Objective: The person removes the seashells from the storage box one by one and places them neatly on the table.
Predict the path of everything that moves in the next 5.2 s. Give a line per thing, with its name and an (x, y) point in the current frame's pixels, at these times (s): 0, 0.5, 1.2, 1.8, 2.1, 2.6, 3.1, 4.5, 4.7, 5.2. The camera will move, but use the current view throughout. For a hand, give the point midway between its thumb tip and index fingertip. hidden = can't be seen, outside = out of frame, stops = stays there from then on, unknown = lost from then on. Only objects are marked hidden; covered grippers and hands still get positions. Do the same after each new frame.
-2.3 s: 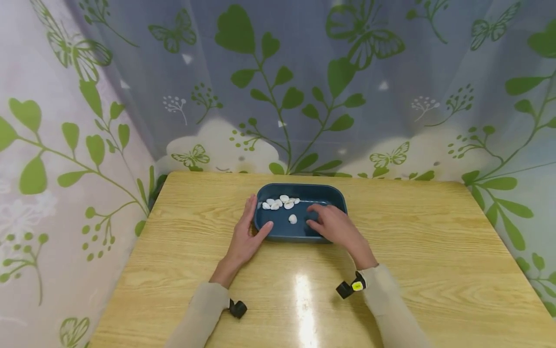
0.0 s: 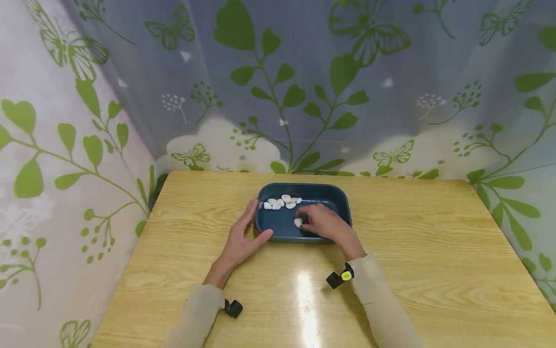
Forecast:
white seashell: (298, 222) (300, 224) (301, 223) (300, 223) (299, 222) (296, 223) (290, 233) (277, 264) stops
right hand: (296, 220) (299, 221) (300, 222) (300, 222) (300, 220) (296, 221) (291, 230) (278, 260) stops

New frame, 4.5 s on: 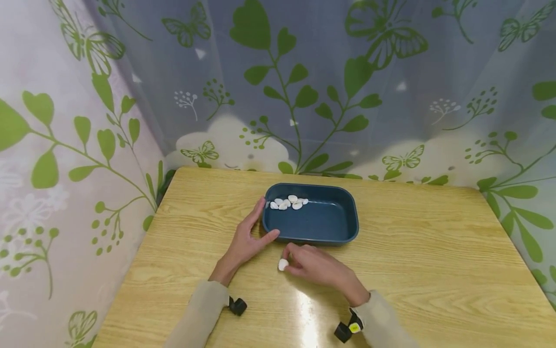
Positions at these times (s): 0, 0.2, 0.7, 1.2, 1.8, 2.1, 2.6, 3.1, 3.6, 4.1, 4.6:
right hand: (284, 260) (284, 259) (284, 257) (284, 259) (289, 250) (297, 228) (303, 210) (296, 204) (296, 207) (296, 210) (297, 213)

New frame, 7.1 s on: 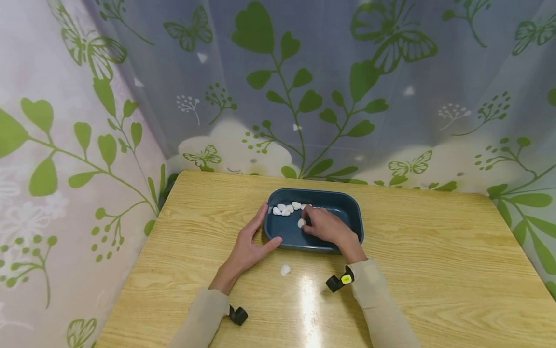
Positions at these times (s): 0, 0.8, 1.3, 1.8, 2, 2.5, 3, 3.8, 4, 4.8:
white seashell: (301, 223) (301, 224) (300, 224) (300, 225) (300, 225) (300, 225) (301, 227) (308, 235) (307, 238) (302, 261)
right hand: (301, 221) (300, 222) (300, 222) (300, 222) (300, 222) (300, 223) (301, 226) (308, 233) (307, 236) (304, 258)

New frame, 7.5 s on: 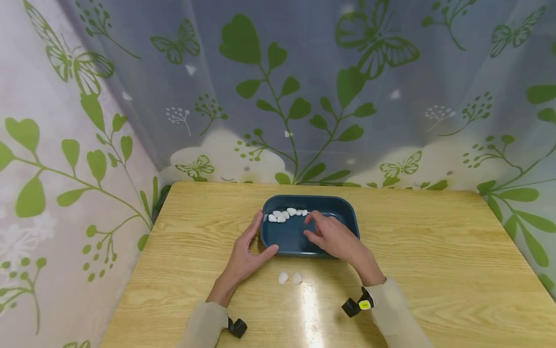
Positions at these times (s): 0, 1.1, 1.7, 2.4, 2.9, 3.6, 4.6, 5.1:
white seashell: (292, 212) (292, 212) (291, 214) (294, 226) (297, 228) (298, 231) (301, 231) (305, 234)
right hand: (304, 226) (293, 212) (291, 213) (296, 228) (297, 223) (296, 228) (300, 230) (305, 232)

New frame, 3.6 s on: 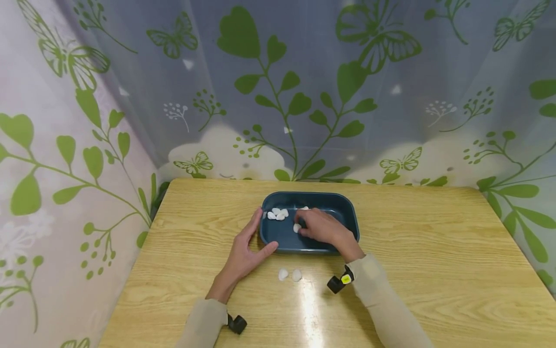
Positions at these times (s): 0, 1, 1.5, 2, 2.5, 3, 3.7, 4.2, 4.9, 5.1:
white seashell: (297, 228) (300, 228) (305, 231) (310, 243) (310, 263) (311, 274) stops
right hand: (295, 226) (300, 227) (304, 230) (310, 240) (310, 259) (310, 270) (310, 269) (306, 266) (306, 234) (305, 230)

